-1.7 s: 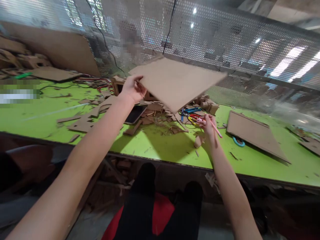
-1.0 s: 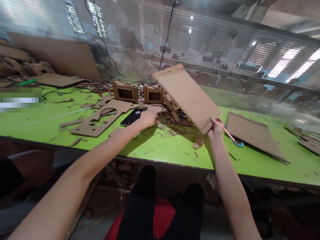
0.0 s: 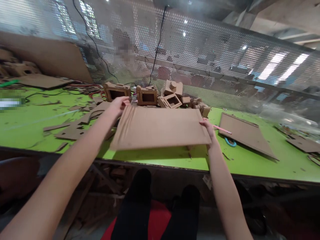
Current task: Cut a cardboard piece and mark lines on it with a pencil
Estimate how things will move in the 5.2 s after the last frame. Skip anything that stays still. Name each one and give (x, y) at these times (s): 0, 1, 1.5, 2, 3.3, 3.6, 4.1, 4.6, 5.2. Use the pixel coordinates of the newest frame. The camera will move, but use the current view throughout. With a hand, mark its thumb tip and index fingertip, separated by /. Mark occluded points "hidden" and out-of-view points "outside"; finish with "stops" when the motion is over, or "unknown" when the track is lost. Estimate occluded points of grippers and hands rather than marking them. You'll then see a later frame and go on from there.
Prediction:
large rectangular cardboard sheet: (162, 127) (143, 154) stops
pink pencil: (221, 129) (195, 141) (181, 139) (197, 134) (186, 145) stops
left hand: (129, 92)/(131, 92) (167, 120)/(167, 119) (164, 117)/(164, 118) (167, 116)/(168, 118) (169, 119)/(171, 121) stops
right hand: (200, 122)/(203, 121) (180, 132)/(185, 135) (168, 129)/(169, 128) (188, 118)/(184, 123) (161, 141)/(170, 147) stops

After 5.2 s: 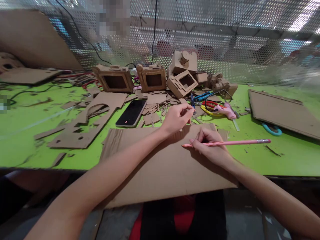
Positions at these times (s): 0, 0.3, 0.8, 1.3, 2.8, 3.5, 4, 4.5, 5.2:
pink pencil: (226, 143) (229, 144) (225, 140) (229, 137) (228, 134) (234, 133) (257, 150) (268, 155) (239, 190)
left hand: (193, 110)/(195, 114) (193, 110)/(195, 114) (194, 112)/(195, 116) (195, 111)/(194, 116) (195, 112)/(195, 116) (195, 111)/(195, 116) (184, 100)/(186, 97) (187, 137)/(176, 132) (192, 148)/(181, 138)
right hand: (189, 139)/(199, 146) (190, 138)/(201, 145) (192, 138)/(202, 142) (197, 138)/(206, 141) (202, 139)/(210, 141) (202, 133)/(213, 138) (252, 132)/(244, 131) (274, 161)/(254, 128) (192, 173)/(204, 180)

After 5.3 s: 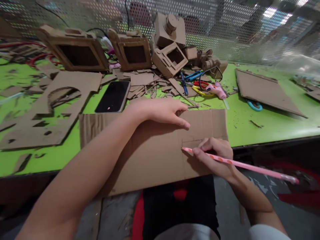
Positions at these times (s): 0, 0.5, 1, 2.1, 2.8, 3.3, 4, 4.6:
pink pencil: (238, 164) (238, 169) (233, 170) (236, 192) (239, 204) (242, 210) (239, 209) (242, 208)
right hand: (190, 150)/(202, 157) (191, 150)/(197, 157) (191, 150)/(193, 152) (195, 167)/(192, 170) (195, 177)/(193, 180) (196, 183)/(193, 186) (195, 181)/(192, 185) (195, 182)/(193, 188)

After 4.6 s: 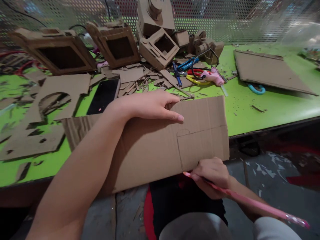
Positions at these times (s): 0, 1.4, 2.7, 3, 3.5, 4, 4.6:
pink pencil: (243, 198) (267, 176) (241, 187) (238, 185) (240, 188) (240, 184) (234, 183)
left hand: (183, 121)/(168, 111) (184, 121)/(172, 114) (185, 121)/(175, 117) stops
right hand: (194, 175)/(193, 181) (288, 189)/(235, 185) (194, 172)/(191, 176) (195, 168)/(192, 173) (194, 173)/(192, 177) (194, 172)/(193, 177) (194, 173)/(193, 175)

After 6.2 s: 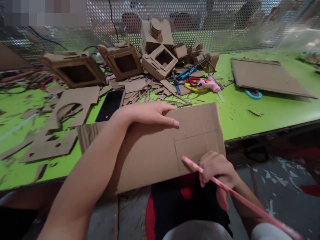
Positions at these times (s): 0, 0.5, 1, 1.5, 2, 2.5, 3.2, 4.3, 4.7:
large rectangular cardboard sheet: (154, 147) (154, 146) (154, 146) (154, 146) (153, 146) (153, 149) (154, 151) (160, 146) (162, 147)
pink pencil: (238, 196) (238, 184) (234, 188) (235, 189) (235, 191) (232, 185) (253, 179) (232, 169) (239, 181)
left hand: (180, 126)/(178, 122) (179, 126)/(175, 120) (178, 125)/(174, 120) (177, 124)/(173, 119) (179, 125)/(174, 121) (180, 125)/(178, 122) (180, 125)/(167, 119) (185, 111)/(173, 104) (176, 105)/(176, 92)
right hand: (231, 213)/(203, 186) (189, 180)/(201, 179) (190, 172)/(205, 183) (190, 174)/(204, 184) (189, 175)/(202, 185) (199, 172)/(203, 175) (253, 147)/(243, 139) (222, 143)/(226, 150) (220, 156)/(226, 156)

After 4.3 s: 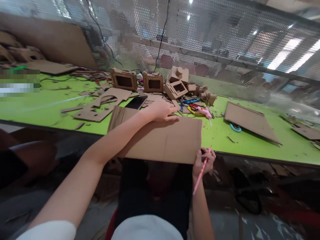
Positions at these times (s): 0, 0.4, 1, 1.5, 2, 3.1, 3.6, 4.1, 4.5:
large rectangular cardboard sheet: (156, 137) (158, 138) (151, 139) (153, 139) (152, 139) stops
pink pencil: (202, 171) (205, 184) (199, 194) (199, 195) (197, 197) (198, 196) (196, 199) (195, 196) (196, 195)
left hand: (180, 118)/(174, 114) (175, 112)/(178, 106) (180, 155)/(182, 149) (178, 166)/(176, 151) (179, 164)/(181, 153) (162, 158)/(161, 147) (175, 176)/(177, 159) (168, 162)/(178, 157) (170, 163)/(179, 157)
right hand: (199, 149)/(201, 156) (196, 159)/(201, 163) (191, 161)/(194, 166) (191, 164)/(194, 169) stops

